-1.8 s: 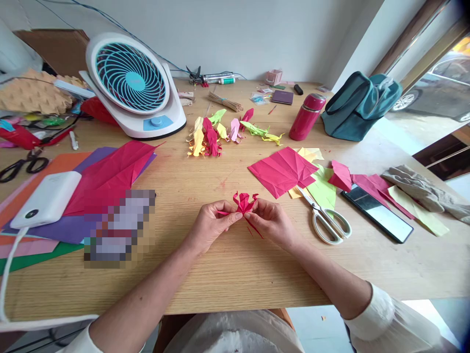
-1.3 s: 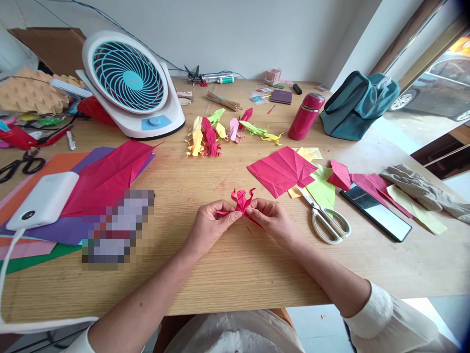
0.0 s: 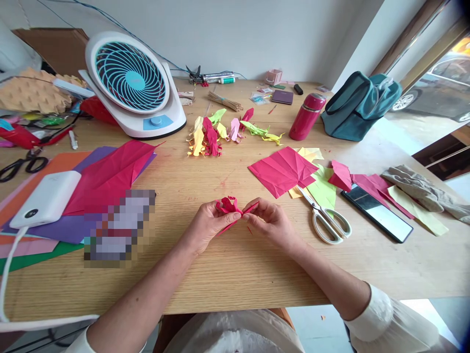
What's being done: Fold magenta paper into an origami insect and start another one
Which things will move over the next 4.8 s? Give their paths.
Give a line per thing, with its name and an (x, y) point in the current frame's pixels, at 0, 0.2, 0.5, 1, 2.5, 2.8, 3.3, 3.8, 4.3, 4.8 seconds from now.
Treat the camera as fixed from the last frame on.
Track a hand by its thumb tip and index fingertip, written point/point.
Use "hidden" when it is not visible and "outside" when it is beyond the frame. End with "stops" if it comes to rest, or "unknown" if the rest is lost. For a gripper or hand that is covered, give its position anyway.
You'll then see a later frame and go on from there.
magenta origami insect: (230, 207) (230, 209) (232, 214) (244, 209) (230, 205) (231, 208) (230, 206) stops
left hand: (247, 214)/(239, 214) (248, 218)/(239, 218) (245, 225)/(239, 224) (245, 215)/(243, 195) (242, 214)/(240, 209) (241, 216)/(237, 222) (238, 214)/(233, 223) stops

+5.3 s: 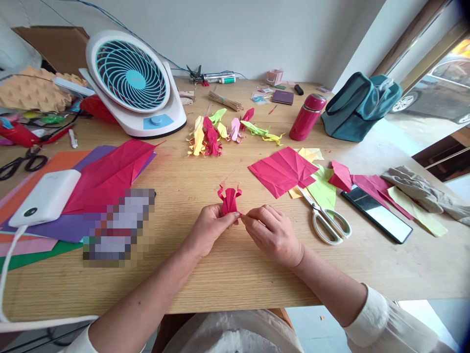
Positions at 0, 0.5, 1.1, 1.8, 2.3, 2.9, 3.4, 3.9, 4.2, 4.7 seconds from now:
magenta origami insect: (230, 202) (227, 202) (230, 203) (227, 201) (225, 199) (225, 199) (224, 200) (226, 202) (229, 207) (235, 213)
left hand: (242, 214)/(235, 219) (243, 211)/(232, 218) (246, 214)/(239, 220) (243, 209)/(236, 216) (242, 207)/(236, 213) (243, 207)/(237, 212) (244, 209)/(236, 213) (246, 212)/(236, 219) (249, 220)/(245, 221) (250, 233)/(250, 232)
right hand: (249, 224)/(239, 222) (248, 226)/(235, 225) (244, 218)/(245, 222) (243, 219)/(243, 222) (242, 215)/(241, 217) (239, 216)/(240, 218) (247, 216)/(243, 220) (247, 217)/(243, 219) (247, 222)/(246, 217) (246, 233)/(249, 224)

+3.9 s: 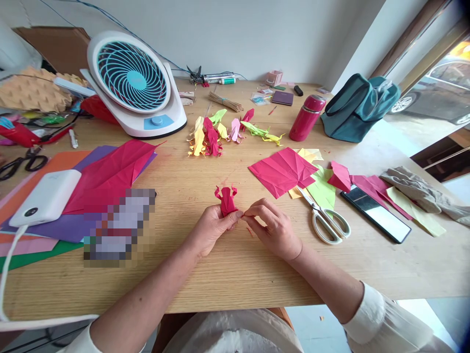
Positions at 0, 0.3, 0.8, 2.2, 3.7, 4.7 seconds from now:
magenta origami insect: (227, 202) (229, 207) (235, 213) (235, 197) (252, 204) (258, 207)
left hand: (246, 211)/(236, 218) (250, 220)/(245, 221) (251, 232)/(251, 231) (236, 203)/(237, 203) (245, 216)/(242, 211) (243, 212)/(240, 212)
right hand: (248, 217)/(244, 219) (248, 221)/(247, 217) (247, 233)/(249, 223) (245, 212)/(255, 220) (244, 214)/(251, 210) (244, 215)/(251, 217)

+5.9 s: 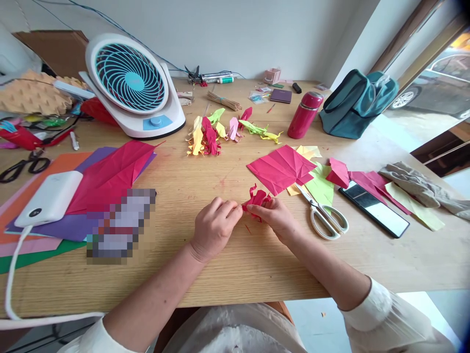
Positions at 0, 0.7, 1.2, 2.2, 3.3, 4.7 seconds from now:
left hand: (237, 210)/(241, 212) (243, 212)/(238, 210) (242, 210)/(240, 212) (243, 211)/(238, 216) (247, 214)/(245, 215) (241, 210)/(241, 211)

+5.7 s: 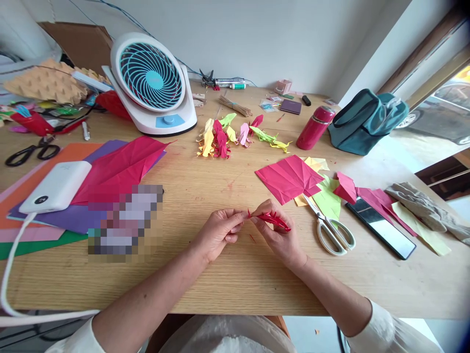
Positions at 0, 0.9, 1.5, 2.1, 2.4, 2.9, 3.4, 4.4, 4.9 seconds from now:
magenta origami insect: (272, 220) (270, 210) (262, 206) (262, 206) (264, 204) (256, 211) (241, 201) (238, 208) (237, 210)
left hand: (253, 214)/(245, 221) (254, 220)/(251, 224) (249, 213)/(246, 219) (247, 217)/(241, 225) (249, 216)/(241, 224) (251, 215)/(250, 216) (243, 207)/(239, 208) (234, 211)/(231, 217) (232, 217)/(231, 220)
right hand: (252, 218)/(253, 221) (252, 213)/(253, 218) (263, 205)/(256, 212) (262, 209)/(264, 218) (262, 208)/(262, 217) (254, 220)/(256, 216) (256, 213)/(256, 214) (252, 218)/(248, 217) (252, 218)/(247, 218)

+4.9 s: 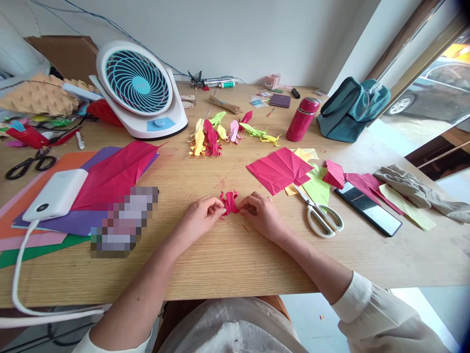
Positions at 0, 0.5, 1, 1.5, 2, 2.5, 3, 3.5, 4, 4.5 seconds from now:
magenta origami insect: (230, 203) (231, 202) (234, 200) (232, 200) (231, 201) (230, 199) (227, 188) (222, 179) (221, 175) (218, 172)
left hand: (225, 210)/(224, 213) (221, 213)/(222, 218) (219, 214)/(224, 213) (218, 227)/(228, 215) (219, 234)/(227, 214) (228, 235)/(230, 214) (223, 218)/(225, 200) (223, 205)/(224, 189) (221, 203)/(222, 185) (223, 202)/(222, 183)
right hand: (244, 211)/(240, 210) (244, 211)/(240, 211) (243, 211)/(241, 210) (246, 212)/(237, 214) (249, 222)/(242, 216) (245, 222)/(241, 206) (240, 210)/(237, 197) (236, 198)/(232, 186) (235, 192)/(232, 181) (235, 191)/(233, 176)

